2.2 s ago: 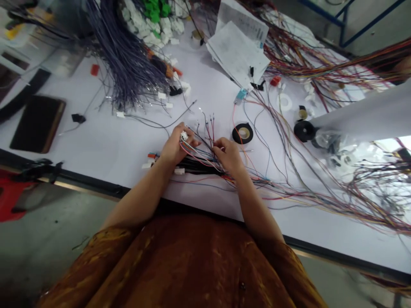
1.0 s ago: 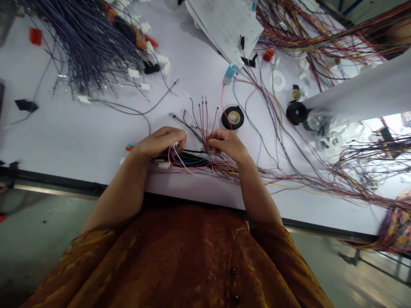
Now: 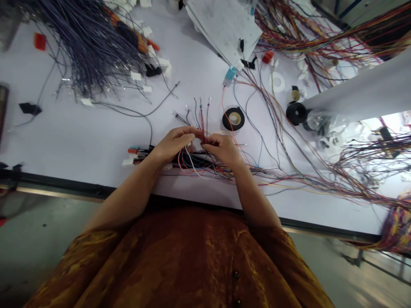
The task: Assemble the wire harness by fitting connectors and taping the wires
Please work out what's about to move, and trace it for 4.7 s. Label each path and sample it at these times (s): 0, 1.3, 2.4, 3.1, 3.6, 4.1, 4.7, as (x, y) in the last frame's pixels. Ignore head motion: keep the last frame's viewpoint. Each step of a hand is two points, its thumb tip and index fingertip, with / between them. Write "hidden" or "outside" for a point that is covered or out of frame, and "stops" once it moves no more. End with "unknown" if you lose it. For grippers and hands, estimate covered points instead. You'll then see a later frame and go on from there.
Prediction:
multicolored wire harness with white connector: (200, 159) (183, 151) (183, 151) (185, 152) (185, 152) (191, 156) (196, 156)
left hand: (195, 138)/(201, 136) (166, 108)/(172, 115) (172, 113)/(177, 116) (174, 114)/(176, 118) (164, 108)/(171, 115) (169, 113)/(170, 121) (173, 114)/(179, 126)
right hand: (203, 146)/(204, 148) (180, 123)/(185, 131) (180, 124)/(185, 135) (183, 124)/(186, 134) (186, 137)/(184, 142) (211, 141)/(207, 139) (256, 86)/(249, 87)

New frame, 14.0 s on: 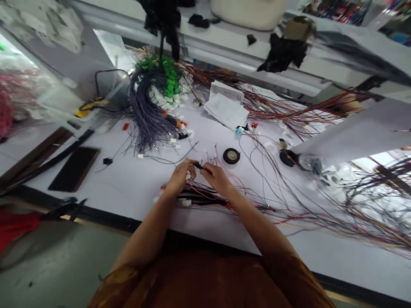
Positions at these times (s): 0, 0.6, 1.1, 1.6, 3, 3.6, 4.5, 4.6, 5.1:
multicolored wire harness with white connector: (204, 190) (201, 192) (207, 193) (206, 195) (201, 193) (201, 193) (199, 192) (198, 193) (196, 197)
small black connector: (198, 165) (194, 169) (193, 174) (192, 177) (195, 167) (195, 168) (193, 168) (190, 168) (176, 169)
left hand: (188, 158)/(195, 168) (193, 164)/(195, 170) (195, 166)/(195, 174) (197, 170)/(195, 177) (192, 162)/(196, 167) (193, 163)/(197, 169) (190, 162)/(193, 167) (189, 161)/(192, 166) (181, 162)/(184, 163)
right hand: (199, 171)/(204, 176) (204, 178)/(201, 185) (222, 179)/(219, 182) (230, 179)/(228, 176) (203, 168)/(202, 174) (206, 171)/(206, 179) (201, 172)/(202, 180) (198, 173)/(200, 181) (185, 180)/(185, 177)

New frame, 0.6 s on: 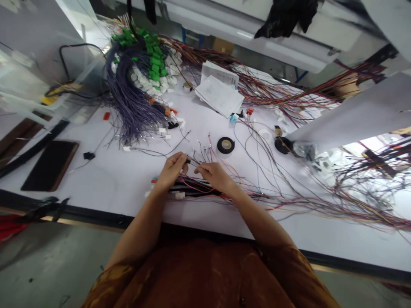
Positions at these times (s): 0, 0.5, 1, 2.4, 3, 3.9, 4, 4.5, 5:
small black connector: (189, 160) (187, 165) (187, 168) (189, 158) (189, 159) (187, 159) (184, 159) (169, 160) (179, 151)
left hand: (187, 154)/(189, 161) (189, 157)/(189, 165) (192, 160)/(190, 168) (186, 153)/(191, 158) (187, 153)/(192, 160) (184, 152)/(187, 158) (182, 152)/(186, 157) (174, 153)/(178, 153) (180, 152)/(176, 147)
right hand: (199, 169)/(197, 176) (218, 170)/(215, 172) (227, 169)/(225, 166) (198, 159)/(198, 165) (202, 162)/(202, 170) (196, 163)/(198, 171) (193, 164)/(195, 173) (180, 172)/(179, 168) (198, 171)/(198, 177)

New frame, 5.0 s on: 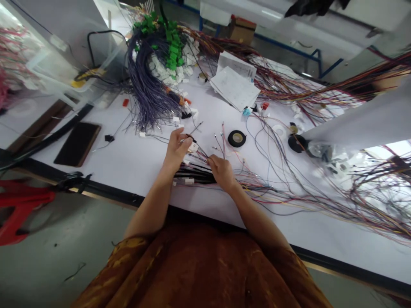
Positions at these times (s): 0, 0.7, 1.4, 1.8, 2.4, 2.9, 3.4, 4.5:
multicolored wire harness with white connector: (204, 173) (210, 172) (209, 171) (209, 171) (210, 175) (213, 175) (210, 174) (214, 173)
black tape roll: (236, 138) (236, 138) (236, 138) (236, 138) (236, 138) (234, 139) (223, 146) (211, 129)
left hand: (193, 139)/(188, 135) (212, 154)/(210, 162) (211, 154)/(210, 162) (211, 154)/(207, 163) (213, 155)/(210, 159) (210, 155)/(207, 157) (206, 156)/(204, 159) (208, 157)/(203, 158)
right hand: (208, 160)/(207, 167) (197, 136)/(199, 140) (195, 134)/(197, 137) (202, 134)/(199, 137) (215, 168)/(215, 174) (238, 135)/(234, 129) (224, 144)/(224, 137) (261, 120)/(257, 118)

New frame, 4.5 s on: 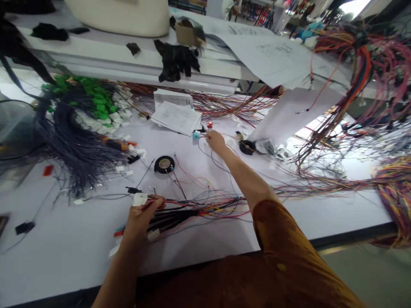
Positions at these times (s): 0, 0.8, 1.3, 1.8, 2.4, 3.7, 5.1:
light blue connector with wires: (196, 135) (201, 132) (190, 135) (193, 131) (197, 126) stops
red connector with wires: (209, 125) (209, 125) (195, 131) (186, 142) (188, 144) (206, 111) (188, 146)
small white connector with wires: hidden hidden (181, 141) (181, 141) (181, 141) (206, 116) (207, 133)
right hand: (209, 139)/(206, 137) (216, 132)/(215, 136) (198, 136)/(199, 139) unknown

